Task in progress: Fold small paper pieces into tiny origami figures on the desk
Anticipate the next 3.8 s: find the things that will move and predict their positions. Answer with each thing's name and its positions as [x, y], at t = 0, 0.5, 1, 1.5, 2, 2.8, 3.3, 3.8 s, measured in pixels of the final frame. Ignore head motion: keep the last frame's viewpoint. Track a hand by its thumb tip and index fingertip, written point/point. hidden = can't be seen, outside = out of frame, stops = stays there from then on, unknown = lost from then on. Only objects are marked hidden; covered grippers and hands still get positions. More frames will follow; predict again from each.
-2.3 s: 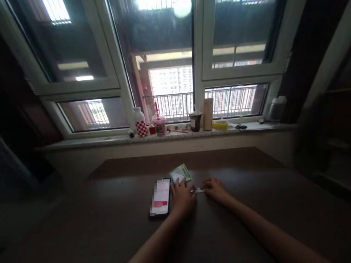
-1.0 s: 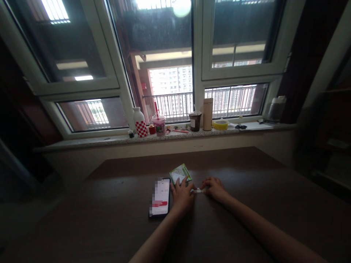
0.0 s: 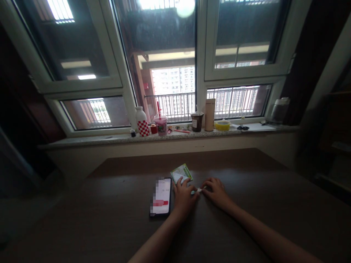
left hand: [198, 193]/[197, 192] [195, 189]/[197, 191] [195, 189]/[196, 191] [196, 188]/[197, 190] [195, 186]/[197, 188] [197, 189]/[198, 189] [197, 189]/[198, 189] [195, 188]/[196, 186]
right hand: [203, 189]/[201, 189] [202, 188]/[201, 188] [201, 184]/[201, 184] [203, 183]/[203, 182] [198, 186]/[199, 188] stops

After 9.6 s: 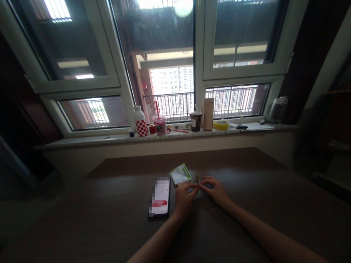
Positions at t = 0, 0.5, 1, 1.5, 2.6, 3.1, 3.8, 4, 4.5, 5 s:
small folded green and white paper: [197, 186] [197, 187] [197, 188] [198, 191] stops
left hand: [197, 188]/[198, 186] [195, 186]/[196, 186] [196, 186]/[195, 185] [194, 191]/[197, 190] [195, 192]/[196, 192] [195, 192]/[195, 192] [195, 193]/[198, 190] stops
right hand: [199, 184]/[199, 186] [199, 185]/[198, 186] [199, 185]/[200, 188] [201, 190]/[200, 187] [198, 194]/[198, 189] [199, 200]/[197, 192] [199, 196]/[198, 194] stops

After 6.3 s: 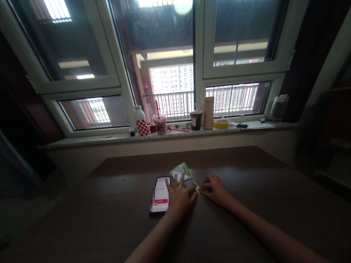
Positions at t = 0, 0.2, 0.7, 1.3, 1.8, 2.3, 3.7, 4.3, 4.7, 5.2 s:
left hand: [198, 193]/[196, 184] [198, 192]/[195, 183] [198, 191]/[195, 181] [198, 191]/[199, 186] [195, 189]/[196, 183] [194, 187]/[195, 181] [193, 185]/[194, 180] [196, 188]/[196, 185] stops

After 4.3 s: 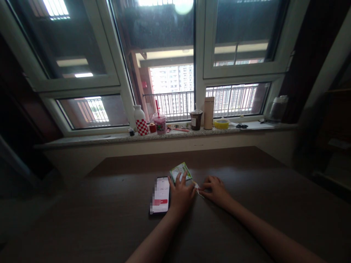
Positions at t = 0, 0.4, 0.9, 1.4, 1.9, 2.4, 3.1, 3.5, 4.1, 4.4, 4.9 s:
left hand: [196, 188]/[196, 185] [195, 188]/[196, 183] [195, 187]/[195, 180] [195, 191]/[196, 186] [195, 194]/[196, 186] [197, 197]/[197, 191] [196, 194]/[197, 191] [195, 190]/[196, 191] stops

